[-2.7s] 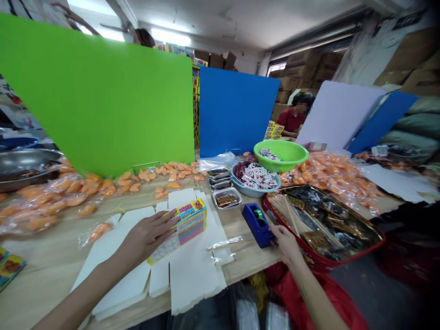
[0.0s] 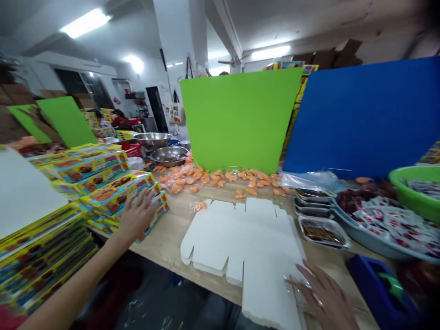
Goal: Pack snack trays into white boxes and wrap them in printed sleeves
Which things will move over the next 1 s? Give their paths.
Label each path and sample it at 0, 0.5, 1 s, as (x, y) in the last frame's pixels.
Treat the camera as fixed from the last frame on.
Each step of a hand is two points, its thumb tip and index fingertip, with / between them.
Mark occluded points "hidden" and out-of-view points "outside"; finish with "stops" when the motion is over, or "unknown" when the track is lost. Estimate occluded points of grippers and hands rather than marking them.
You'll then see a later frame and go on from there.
skewer in clear wrapper: (299, 289) (315, 280) (341, 276)
left hand: (157, 209)/(161, 204) (193, 201)/(197, 199) (200, 226)/(196, 228)
right hand: (305, 287)/(298, 268) (335, 300)/(321, 285) (341, 286)/(345, 273)

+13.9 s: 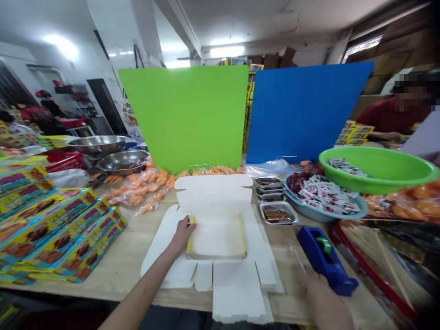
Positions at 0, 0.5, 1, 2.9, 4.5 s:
printed snack box with white interior: (216, 231) (215, 232) (216, 234) (233, 218) (233, 218)
skewer in clear wrapper: (298, 260) (210, 232) (217, 236) stops
foil tray of brown snacks: (278, 214) (278, 214) (281, 214) hidden (202, 232)
orange snack in clear packet: (146, 209) (146, 209) (146, 209) (165, 196) (172, 232)
left hand: (193, 224)/(194, 221) (191, 233)/(188, 223) (191, 233)/(187, 219) (165, 200)/(166, 197) (170, 229)/(180, 216)
right hand: (316, 284)/(307, 279) (217, 238)/(215, 241) (268, 215)/(270, 208) unknown

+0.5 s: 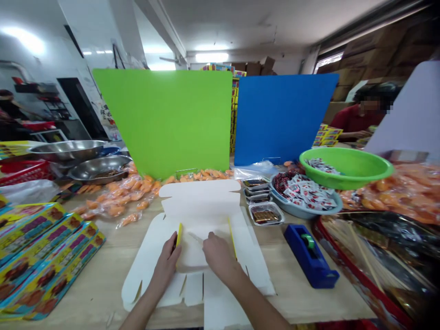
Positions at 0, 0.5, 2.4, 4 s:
printed snack box with white interior: (205, 238) (206, 240) (223, 222) (223, 222)
foil tray of brown snacks: (265, 214) (268, 214) hidden (190, 241)
orange snack in clear packet: (129, 220) (129, 220) (150, 205) (156, 245)
left hand: (179, 244)/(175, 233) (178, 243)/(174, 228) (150, 209)/(150, 206) (154, 243)/(166, 227)
right hand: (206, 246)/(205, 249) (257, 217)/(258, 210) unknown

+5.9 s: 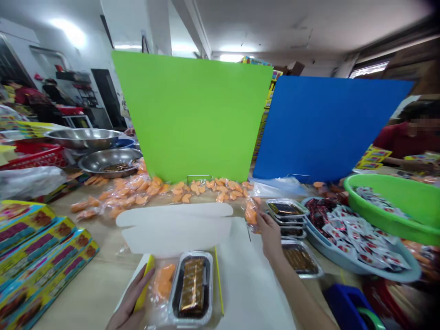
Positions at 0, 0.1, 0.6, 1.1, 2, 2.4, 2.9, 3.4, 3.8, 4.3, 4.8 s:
printed snack box with white interior: hidden (187, 284) (195, 306) (195, 306) (201, 313) (202, 320) (217, 318) (216, 323) (216, 320) (217, 329) (218, 327)
orange snack in clear packet: (252, 213) (260, 230) (198, 307) (194, 303) hidden hidden hidden hidden hidden hidden hidden
right hand: (258, 213)/(254, 211) (268, 232)/(264, 226) (210, 306)/(214, 272) (233, 241)/(235, 244) outside/(235, 289) outside/(233, 300) (260, 283)/(257, 288) (274, 295)/(255, 275) outside/(256, 287) (257, 318)/(254, 281) (256, 321)/(254, 292)

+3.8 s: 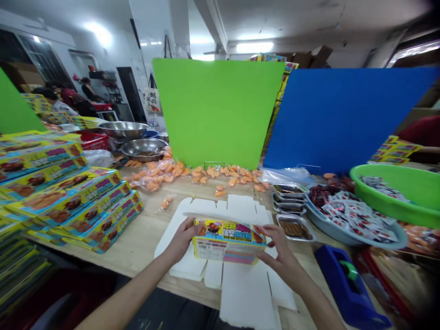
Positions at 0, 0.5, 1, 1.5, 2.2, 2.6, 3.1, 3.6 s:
printed snack box with white interior: (229, 240) (230, 242) (230, 242) (229, 242) (231, 240) (247, 243) (251, 245) (252, 244)
left hand: (202, 224)/(203, 220) (194, 214)/(183, 230) (195, 226)/(195, 231) (202, 232)/(203, 229) (205, 241)/(210, 229) (234, 248)/(246, 245) (234, 244)/(249, 242) (238, 245)/(251, 243)
right hand: (260, 247)/(257, 227) (256, 243)/(256, 225) (255, 243)/(255, 230) (255, 233)/(257, 232) (259, 244)/(251, 232) (269, 247)/(262, 234) (376, 300)/(376, 307) (390, 317)/(390, 324)

